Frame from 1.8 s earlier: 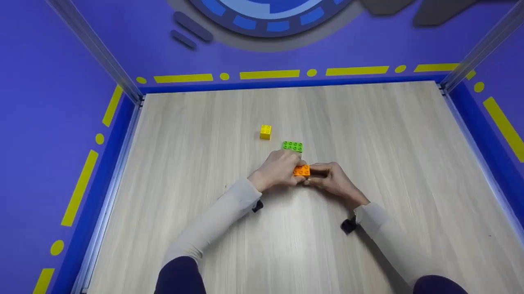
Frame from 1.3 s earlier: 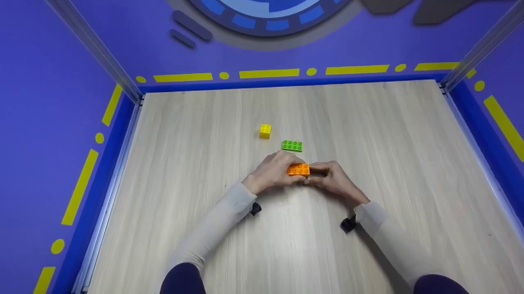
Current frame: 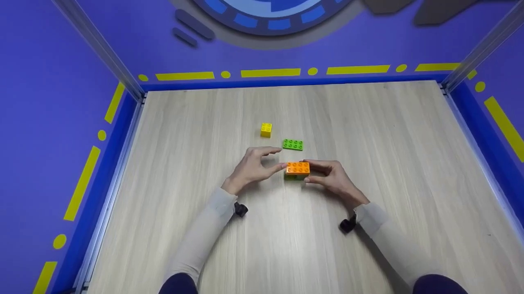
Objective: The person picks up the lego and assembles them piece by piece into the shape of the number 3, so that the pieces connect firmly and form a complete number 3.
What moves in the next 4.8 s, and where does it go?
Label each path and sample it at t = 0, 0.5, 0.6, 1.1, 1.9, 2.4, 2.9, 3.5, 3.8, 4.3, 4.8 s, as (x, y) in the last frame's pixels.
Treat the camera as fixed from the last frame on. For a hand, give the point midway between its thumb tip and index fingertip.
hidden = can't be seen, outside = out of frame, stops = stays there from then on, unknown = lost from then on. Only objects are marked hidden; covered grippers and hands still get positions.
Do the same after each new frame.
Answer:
yellow square lego brick: (266, 130) (266, 130) (266, 130) (266, 130) (266, 128) (267, 128) (266, 129) (270, 132) (275, 138) (277, 141) (280, 143)
left hand: (286, 161) (272, 143) (270, 140) (268, 132) (269, 131) (269, 131) (270, 132) (274, 136) (279, 141) (282, 145) (284, 147)

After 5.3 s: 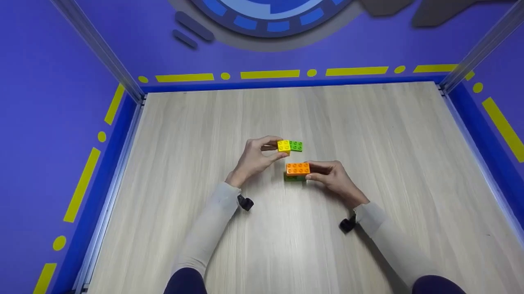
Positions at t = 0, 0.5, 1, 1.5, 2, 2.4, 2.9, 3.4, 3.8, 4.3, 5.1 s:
yellow square lego brick: (283, 146) (294, 150) (300, 153) (305, 158) (305, 161) stops
left hand: (289, 151) (298, 155) (304, 159) (308, 163) (309, 167) stops

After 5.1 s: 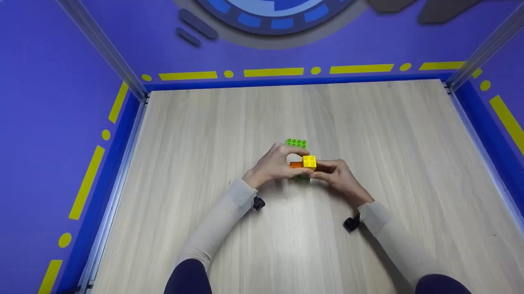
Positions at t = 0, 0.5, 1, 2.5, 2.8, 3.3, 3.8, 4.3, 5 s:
left hand: (313, 166) (309, 150) (305, 141) (301, 147) (302, 147) (300, 144) stops

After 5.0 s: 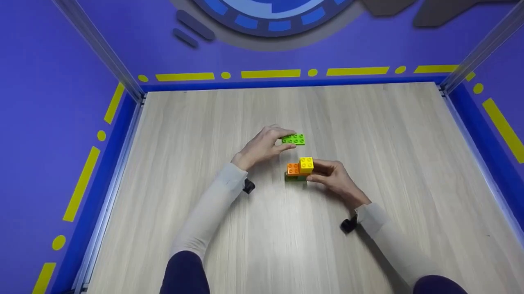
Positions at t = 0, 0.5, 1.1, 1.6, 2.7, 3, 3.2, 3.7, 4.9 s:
lime green flat lego plate: (293, 140) (291, 139) (290, 139) (286, 140) (295, 148) (298, 151) (299, 151) (299, 151) (301, 159)
left hand: (299, 143) (297, 143) (296, 143) (293, 143) (301, 152) (304, 155) (305, 155) (305, 155) (308, 164)

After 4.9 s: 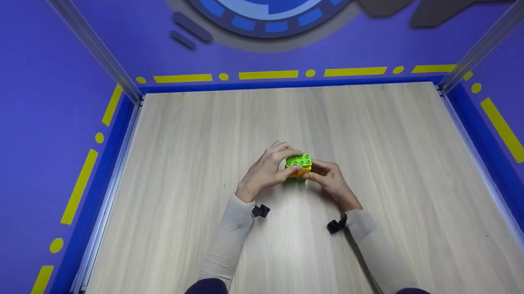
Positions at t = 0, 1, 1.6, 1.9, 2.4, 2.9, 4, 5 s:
left hand: (305, 165) (306, 166) (306, 167) (306, 167) (306, 167) (306, 167) (304, 167) (294, 175)

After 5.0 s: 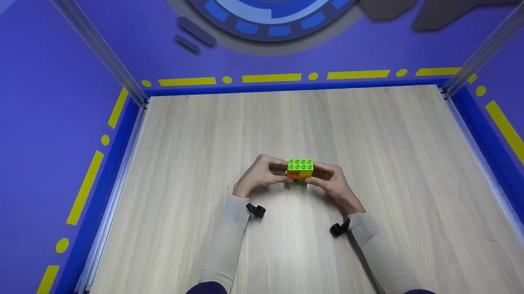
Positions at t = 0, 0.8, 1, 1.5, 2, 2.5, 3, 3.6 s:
orange and green lego stack: (297, 177) (295, 169) (295, 167) (295, 161) (292, 153) stops
yellow square lego brick: (306, 174) (305, 160) (304, 154) (301, 145) (297, 138) stops
lime green flat lego plate: (300, 165) (300, 150) (299, 143) (295, 136) (291, 131) stops
left hand: (296, 178) (292, 165) (289, 162) (289, 158) (287, 151) stops
right hand: (308, 174) (308, 165) (307, 160) (305, 153) (303, 146) stops

